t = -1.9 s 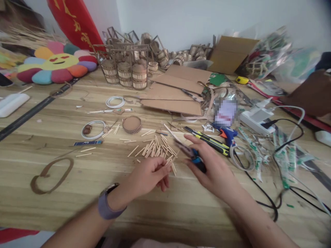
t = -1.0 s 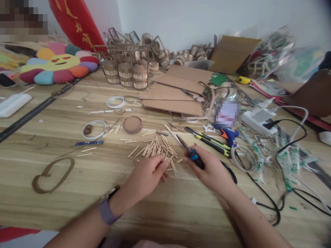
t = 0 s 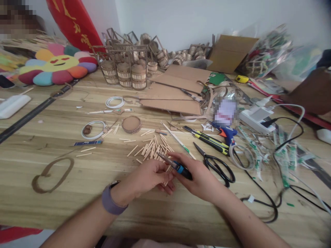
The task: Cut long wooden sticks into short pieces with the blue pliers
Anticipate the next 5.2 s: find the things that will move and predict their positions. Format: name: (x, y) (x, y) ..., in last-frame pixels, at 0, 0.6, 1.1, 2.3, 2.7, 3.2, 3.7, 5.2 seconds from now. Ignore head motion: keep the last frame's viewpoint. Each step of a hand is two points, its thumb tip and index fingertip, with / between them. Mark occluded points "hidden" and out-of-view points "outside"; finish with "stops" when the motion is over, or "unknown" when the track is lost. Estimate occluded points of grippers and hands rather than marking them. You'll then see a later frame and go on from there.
blue-handled pliers: (178, 167) (172, 167) (185, 162) (182, 173) (182, 173) (181, 171) (181, 172) (185, 162)
partly cut wooden stick: (168, 171) (166, 164) (165, 156) (172, 165) (172, 165) (170, 165) (170, 166) (169, 159)
left hand: (180, 175)/(172, 181) (173, 166)/(172, 167) (171, 159)/(171, 167) (177, 169)/(172, 180) (176, 169)/(172, 180) (174, 164)/(171, 175) (174, 163)/(172, 174) (167, 162)/(165, 173)
right hand: (177, 173)/(166, 155) (164, 175)/(167, 150) (176, 169)/(174, 159) (180, 186)/(178, 184) (180, 182)/(176, 184) (179, 186)/(173, 178) (181, 185)/(176, 181) (179, 165)/(177, 165)

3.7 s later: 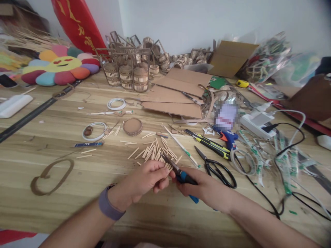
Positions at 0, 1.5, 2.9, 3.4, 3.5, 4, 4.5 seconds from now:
blue-handled pliers: (183, 176) (186, 166) (193, 149) (188, 150) (188, 150) (193, 154) (201, 152)
partly cut wooden stick: (171, 170) (170, 162) hidden hidden hidden hidden hidden
clear and green chopstick wrapper: (183, 147) (183, 147) (183, 147) (183, 147) (183, 147) (170, 139) (182, 151)
left hand: (175, 167)/(173, 178) (168, 166)/(166, 177) (158, 154)/(159, 147) (163, 160)/(166, 165) (164, 161)/(167, 168) (169, 162)/(171, 171) (172, 168)/(171, 181)
right hand: (182, 190)/(177, 186) (180, 169)/(178, 169) (192, 154)/(191, 145) (189, 156)/(189, 148) (188, 155)/(189, 147) (184, 159)/(181, 150) (191, 152)/(188, 150)

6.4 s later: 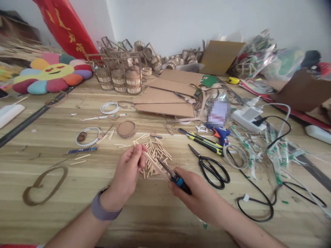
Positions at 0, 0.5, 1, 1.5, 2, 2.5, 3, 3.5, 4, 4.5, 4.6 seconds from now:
blue-handled pliers: (177, 180) (241, 174) (326, 141) (172, 173) (181, 159) (185, 159) (183, 160) (175, 169) (172, 175) (172, 176) (173, 173)
clear and green chopstick wrapper: (173, 182) (236, 182) hidden hidden hidden hidden hidden hidden hidden hidden hidden
long wooden chopstick: (153, 162) (148, 157) (150, 158) (157, 161) (172, 143) (177, 155) (166, 149) (159, 146) (157, 141) (156, 139) (153, 137)
long wooden chopstick: (155, 165) (153, 159) (166, 171) (165, 170) (174, 157) stops
left hand: (143, 144)/(147, 151) (127, 137)/(131, 142) (141, 141)/(143, 147) (150, 146)/(153, 153) (148, 147)/(153, 157) (173, 173)/(173, 189) (172, 167)/(171, 178) (168, 162)/(171, 171) (165, 164)/(167, 175) (163, 162)/(166, 171) (161, 159)/(162, 168)
right hand: (171, 183)/(178, 190) (224, 176)/(229, 182) (307, 138)/(293, 134) (169, 178)/(167, 178) (176, 161)/(180, 168) (173, 161)/(174, 162) (169, 164)/(171, 155) (163, 176)/(165, 161) (166, 174)/(163, 176) (169, 187)/(162, 175) (170, 185)/(164, 175)

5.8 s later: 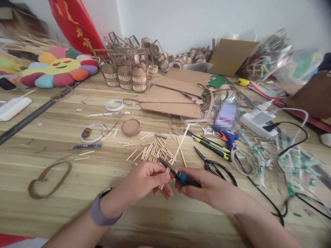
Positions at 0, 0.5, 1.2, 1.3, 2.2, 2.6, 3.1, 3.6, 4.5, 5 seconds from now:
blue-handled pliers: (182, 178) (181, 178) (181, 179) (180, 177) (181, 177) (185, 168) (184, 166) (187, 165) (182, 178) (181, 176)
long wooden chopstick: (176, 154) (177, 158) (179, 156) (179, 154) (181, 155) (168, 137) (193, 156) (189, 160) (180, 171) (176, 166)
left hand: (173, 175)/(176, 186) (174, 178)/(173, 191) (174, 177)/(171, 185) (172, 174)/(171, 181) (171, 173)/(173, 187) (161, 155)/(163, 167) (165, 171)/(166, 177) (170, 172)/(167, 186) (181, 181)/(177, 191) (179, 174)/(175, 185)
right hand: (181, 190)/(178, 191) (182, 190)/(177, 191) (183, 188)/(175, 190) (182, 188)/(176, 188) (183, 186)/(176, 187) (181, 175)/(178, 175) (179, 166)/(179, 163) (180, 167)/(182, 170) (177, 182)/(169, 169) (176, 178)/(169, 164)

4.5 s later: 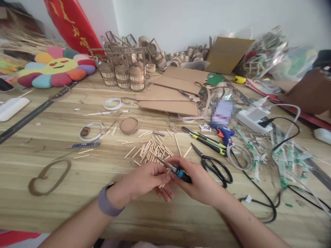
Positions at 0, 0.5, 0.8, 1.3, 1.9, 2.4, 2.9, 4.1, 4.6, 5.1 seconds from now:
blue-handled pliers: (179, 173) (178, 171) (171, 172) (183, 165) (182, 172) (180, 173) (180, 174) (178, 172) (179, 173) (194, 158)
long wooden chopstick: (177, 166) (173, 161) (170, 150) (164, 147) (172, 155) (174, 158) (175, 157) (175, 156) (176, 156) (171, 145)
left hand: (178, 176)/(174, 185) (175, 169)/(172, 180) (170, 168)/(173, 168) (167, 158)/(168, 168) (171, 167)/(172, 177) (173, 169)/(172, 180) (174, 170)/(171, 182) (172, 164)/(169, 176) (172, 165)/(169, 179) (164, 155)/(163, 168)
right hand: (175, 177)/(166, 165) (173, 173)/(166, 159) (164, 178)/(164, 157) (173, 172)/(171, 162) (176, 181)/(175, 184) (176, 185)/(177, 186) (178, 186)/(177, 186) (177, 181)/(176, 183) (177, 180)/(170, 179) (184, 161)/(184, 159)

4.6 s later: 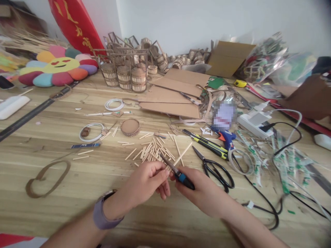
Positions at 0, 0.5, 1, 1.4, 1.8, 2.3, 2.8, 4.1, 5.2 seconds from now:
blue-handled pliers: (180, 176) (196, 162) (182, 167) (182, 166) (180, 169) (199, 160) (181, 175) (173, 176) (185, 177)
long wooden chopstick: (178, 160) (173, 148) (181, 162) (184, 164) (188, 164) (187, 164) (172, 177) (171, 161) (167, 159)
left hand: (175, 169)/(171, 183) (166, 159)/(164, 171) (170, 174)/(167, 185) (166, 174)/(165, 183) (164, 174)/(163, 186) (166, 159)/(166, 170) (177, 173)/(172, 182) (172, 175)/(176, 173) (168, 166)/(167, 177)
right hand: (178, 184)/(171, 183) (186, 165)/(186, 162) (179, 169)/(176, 163) (179, 168)/(177, 163) (178, 171)/(176, 166) (187, 163)/(187, 163) (178, 178)/(174, 171) (164, 182)/(168, 161) (178, 183)/(178, 189)

